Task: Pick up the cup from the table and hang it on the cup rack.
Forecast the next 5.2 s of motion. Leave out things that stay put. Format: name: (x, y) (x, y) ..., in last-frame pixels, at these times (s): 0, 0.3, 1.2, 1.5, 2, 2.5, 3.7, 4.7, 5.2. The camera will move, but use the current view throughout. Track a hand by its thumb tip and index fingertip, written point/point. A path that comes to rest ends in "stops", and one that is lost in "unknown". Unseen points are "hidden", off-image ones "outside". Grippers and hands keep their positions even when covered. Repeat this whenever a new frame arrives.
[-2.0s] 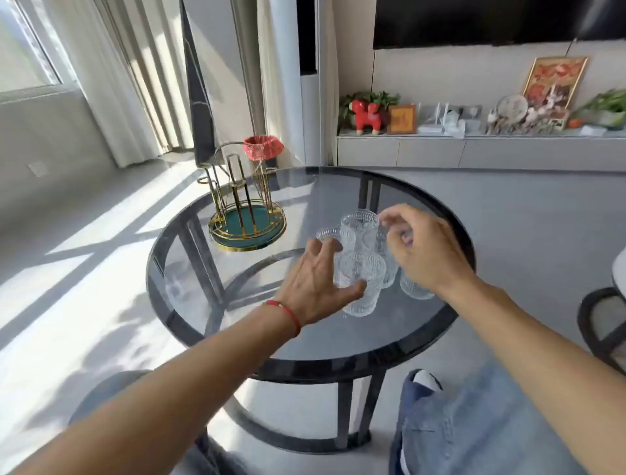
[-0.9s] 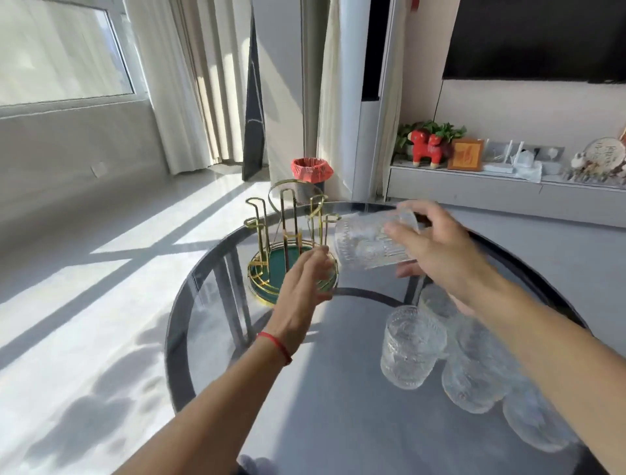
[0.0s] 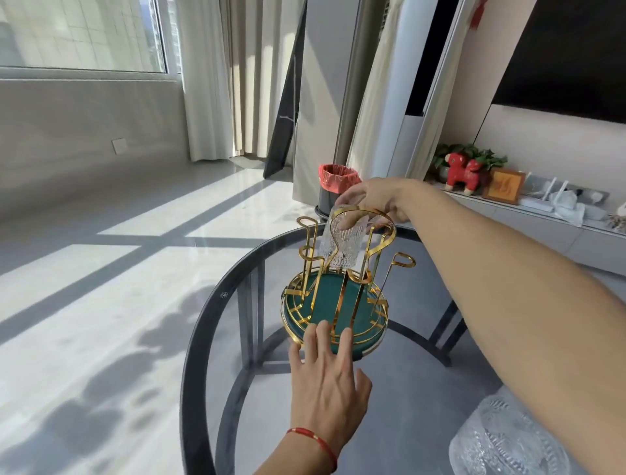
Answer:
ribbed clear glass cup: (507, 444) (507, 444) (493, 445) (451, 428) (441, 375) (452, 210) (377, 246) stops
ribbed clear glass cup: outside outside outside outside outside outside outside outside (492, 415)
left hand: (360, 374)/(343, 337) (358, 371)/(342, 332) outside/(491, 374) (467, 405)/(427, 369) (420, 358)/(433, 356) (373, 367)/(361, 342) (372, 368)/(362, 339) outside/(603, 440) (506, 412)/(464, 368)
right hand: (340, 237)/(333, 211) (345, 211)/(341, 199) (563, 423)/(542, 418) (523, 433)/(502, 406) (482, 383)/(481, 346) (457, 196)/(477, 181) (421, 240)/(412, 211) outside outside/(579, 438)

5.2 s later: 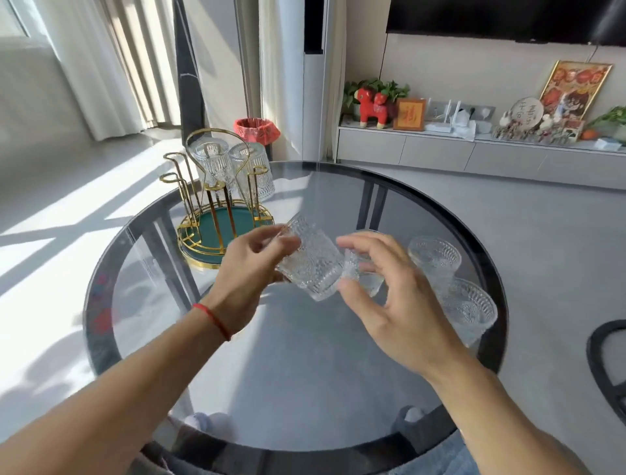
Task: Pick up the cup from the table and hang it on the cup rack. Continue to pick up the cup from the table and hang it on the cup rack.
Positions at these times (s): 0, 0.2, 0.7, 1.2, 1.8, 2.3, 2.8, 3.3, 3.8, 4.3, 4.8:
ribbed clear glass cup: (311, 259) (285, 234) (201, 131) (154, 134) (172, 177) (179, 179) stops
ribbed clear glass cup: (466, 310) (466, 310) (466, 310) (466, 310) (466, 310) (466, 310) (466, 310) (451, 327) (308, 270) (289, 186) (257, 169)
left hand: (298, 243)/(296, 235) (257, 226)/(271, 231) (242, 256)/(239, 246) (244, 263)/(237, 247) (244, 260)/(237, 246) (248, 259)/(244, 246) (321, 302)/(328, 275) (357, 341)/(363, 308) (322, 288)/(297, 243) (258, 269)/(241, 235) (245, 279)/(239, 248)
right hand: (343, 278)/(339, 245) (294, 243)/(307, 213) (198, 102)/(230, 86) (125, 110)/(154, 87) (165, 169)/(170, 140) (224, 181)/(214, 159) (418, 297)/(431, 265) (425, 336)/(458, 288) (344, 273)/(331, 255) (284, 178)/(309, 146) (237, 156)/(270, 125)

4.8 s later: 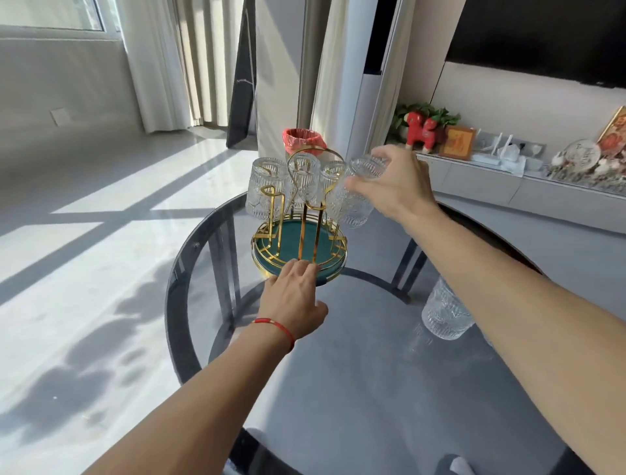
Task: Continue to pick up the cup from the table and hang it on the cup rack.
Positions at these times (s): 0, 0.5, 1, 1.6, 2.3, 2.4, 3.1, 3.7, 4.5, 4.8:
ribbed clear glass cup: (356, 191) (347, 215) (362, 216) stops
ribbed clear glass cup: (447, 311) (447, 311) (447, 311) (459, 304) (401, 299) (395, 299) (369, 215) (300, 196) (285, 223) (285, 220)
left hand: (322, 300)/(317, 267) (323, 299)/(317, 268) (392, 319)/(394, 285) (475, 319)/(441, 272) (390, 305)/(385, 289) (380, 306)/(379, 283) (334, 314)/(334, 274) (338, 308)/(329, 267) (336, 306)/(319, 268) (342, 312)/(326, 270)
right hand: (343, 176)/(373, 148) (334, 206)/(355, 175) (433, 287)/(424, 261) (527, 301)/(519, 292) (419, 302)/(415, 282) (412, 299)/(408, 282) (375, 207)/(398, 177) (283, 187)/(303, 148) (279, 215)/(291, 183) (353, 259)/(348, 237)

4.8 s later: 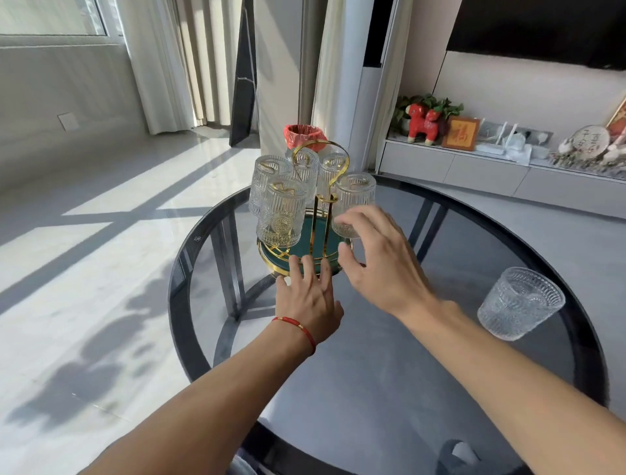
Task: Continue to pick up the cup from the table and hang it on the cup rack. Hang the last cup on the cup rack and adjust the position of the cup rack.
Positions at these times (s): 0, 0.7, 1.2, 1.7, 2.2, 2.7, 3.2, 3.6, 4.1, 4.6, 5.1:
ribbed clear glass cup: (519, 304) (518, 304) (449, 308) (379, 270) (359, 192) (323, 204) (319, 221) stops
left hand: (338, 299)/(323, 259) (434, 324)/(430, 288) (475, 326)/(437, 277) (372, 274)/(360, 251) (331, 301)/(330, 264) (326, 305)/(333, 280) (322, 302)/(325, 279) (316, 299)/(317, 275) (346, 306)/(338, 270) stops
right hand: (345, 246)/(340, 225) (494, 308)/(531, 286) (439, 336)/(446, 283) (403, 266)/(385, 259) (355, 173)/(375, 140) (305, 190)/(314, 164) (306, 206)/(315, 185) (372, 233)/(369, 208) (337, 215)/(331, 198) (325, 223)/(324, 198) (332, 231)/(323, 199)

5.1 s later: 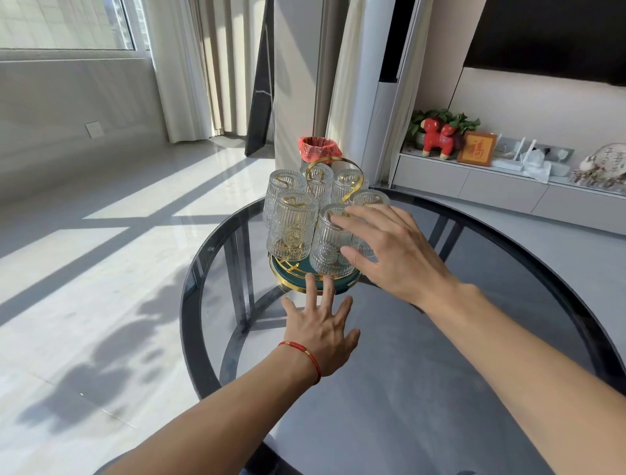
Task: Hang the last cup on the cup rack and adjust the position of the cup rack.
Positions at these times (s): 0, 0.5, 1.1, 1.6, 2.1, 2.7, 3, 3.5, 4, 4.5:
right hand: (346, 249)/(338, 216) (382, 225)/(374, 197) (393, 235)/(376, 196) (399, 232)/(379, 191) (399, 237)/(375, 196) (374, 158)/(353, 175) (362, 157)/(349, 174) (369, 150)/(349, 176) (366, 151)/(352, 172) (367, 141)/(350, 166)

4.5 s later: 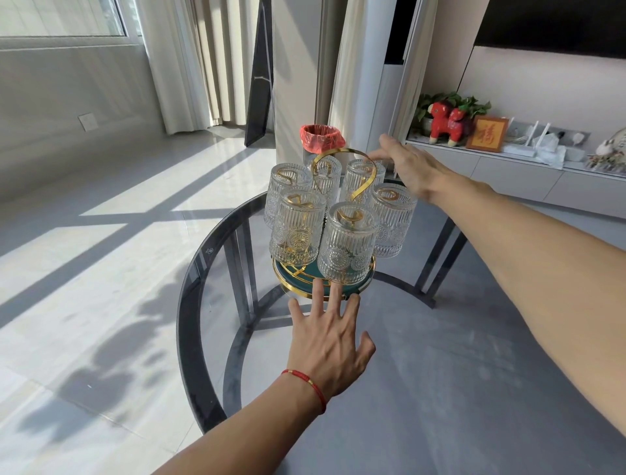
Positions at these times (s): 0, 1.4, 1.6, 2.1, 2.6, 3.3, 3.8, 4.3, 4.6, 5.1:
right hand: (382, 130)/(361, 158) (311, 114)/(309, 164) (309, 114)/(307, 164) (305, 117)/(305, 161) (307, 103)/(308, 150) (308, 116)/(311, 155) (280, 119)/(287, 176) (260, 125)/(279, 177) (254, 131)/(279, 178) (304, 160)/(300, 167)

